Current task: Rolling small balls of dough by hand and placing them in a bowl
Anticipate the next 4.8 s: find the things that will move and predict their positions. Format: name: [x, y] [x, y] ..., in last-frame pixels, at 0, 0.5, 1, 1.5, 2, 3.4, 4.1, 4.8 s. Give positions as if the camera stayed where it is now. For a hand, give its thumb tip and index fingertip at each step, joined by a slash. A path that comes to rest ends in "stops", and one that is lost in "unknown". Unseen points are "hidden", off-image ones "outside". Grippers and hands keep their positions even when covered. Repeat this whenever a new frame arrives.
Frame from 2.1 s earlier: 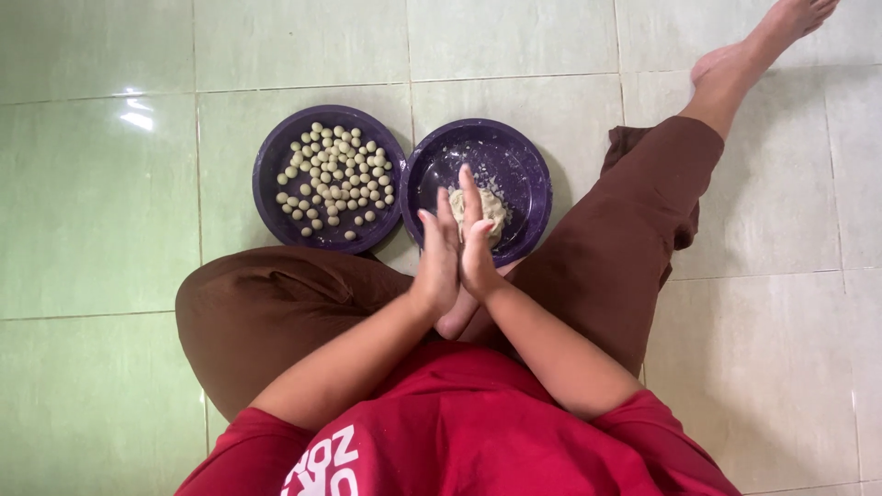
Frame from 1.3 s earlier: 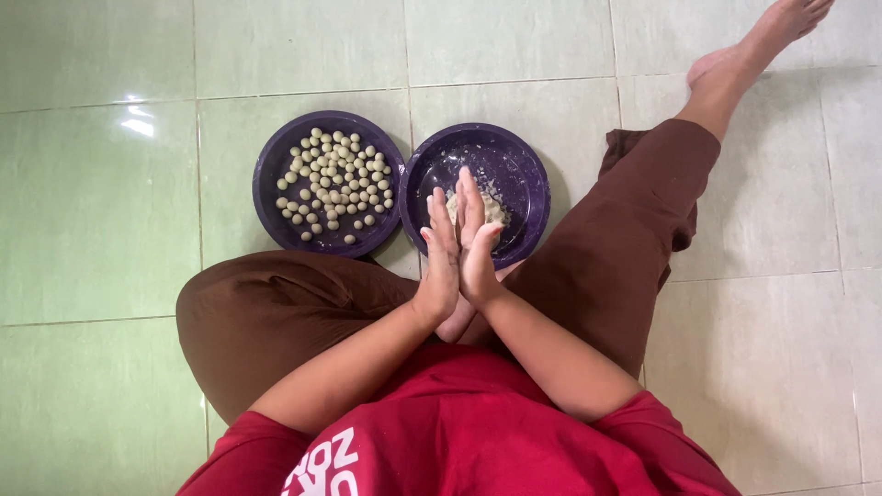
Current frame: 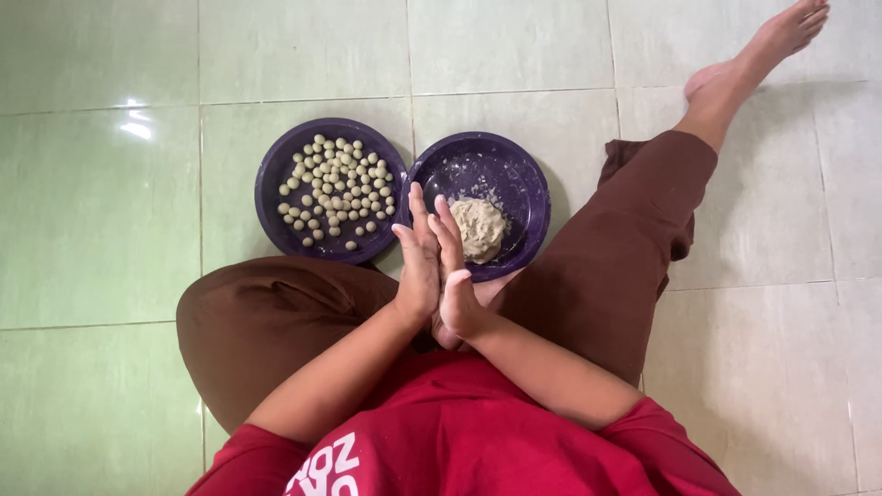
small dough ball: [440, 267] [449, 257] [454, 257] [448, 263] [442, 265] [357, 179] hidden hidden
left hand: [418, 223]/[421, 186] [440, 232]/[428, 200] [429, 229]/[440, 197] [425, 226]/[437, 194] [415, 214]/[423, 187] [351, 158]/[359, 161] [442, 229]/[450, 232] [442, 228]/[450, 231]
right hand: [434, 275]/[407, 219] [436, 267]/[411, 212] [441, 266]/[417, 210] [437, 274]/[415, 220] [432, 278]/[412, 224] [456, 242]/[459, 212] [464, 229]/[463, 225] [473, 231]/[478, 220]

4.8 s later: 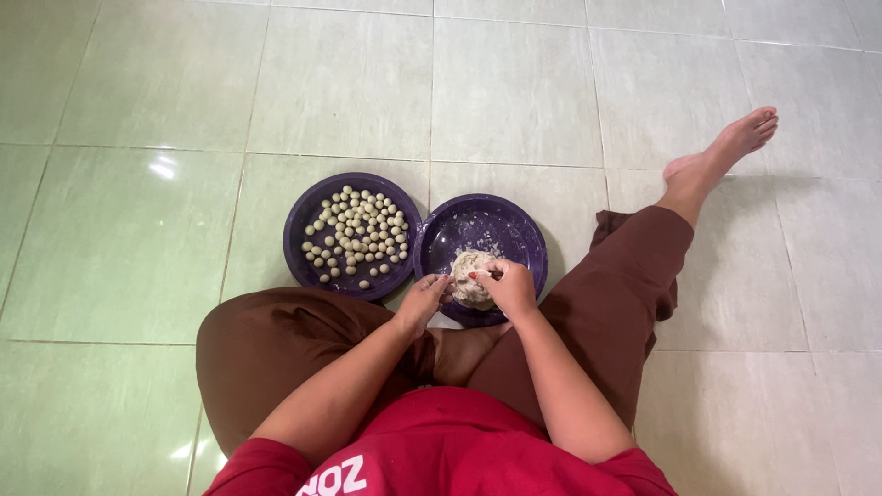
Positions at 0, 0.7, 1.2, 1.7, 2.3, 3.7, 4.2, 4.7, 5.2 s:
small dough ball: [485, 271] [481, 264] [448, 288] hidden hidden [456, 299] [456, 305] stops
left hand: [447, 275]/[454, 279] [435, 256]/[446, 256] [421, 238]/[465, 242] [433, 249]/[457, 225] [409, 262]/[448, 245] [438, 265]/[439, 234] [438, 269]/[440, 239] stops
right hand: [475, 279]/[481, 270] [473, 271]/[475, 268] [439, 289]/[438, 289] [474, 301]/[438, 246] [477, 327]/[437, 264] [491, 305]/[464, 250] [484, 297]/[459, 244] [487, 292]/[462, 244] [473, 291]/[455, 242]

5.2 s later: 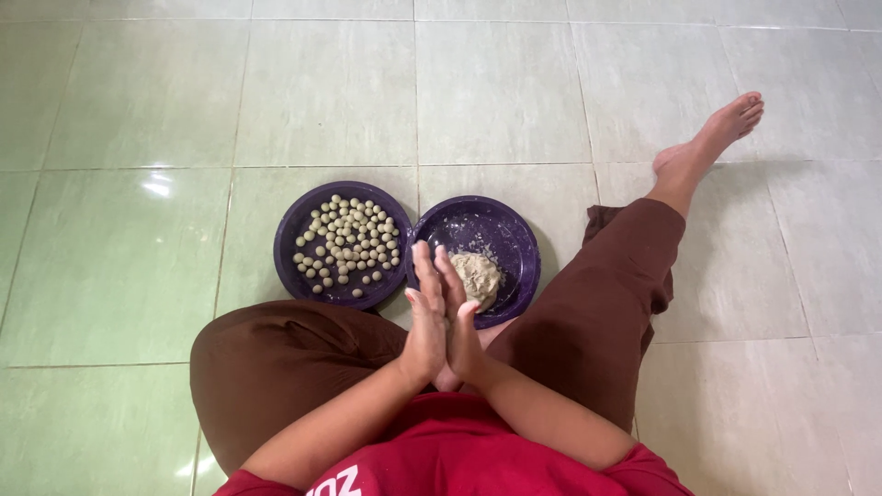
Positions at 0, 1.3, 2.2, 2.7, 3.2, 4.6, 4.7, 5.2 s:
small dough ball: [446, 314] [440, 316] [443, 315] [422, 290] [407, 272] hidden hidden hidden
right hand: [457, 297]/[438, 248] [474, 314]/[434, 261] [472, 315]/[433, 259] [461, 300]/[430, 253] [457, 259]/[465, 237] [465, 277]/[465, 270] [466, 277]/[468, 271] [463, 262]/[462, 259]

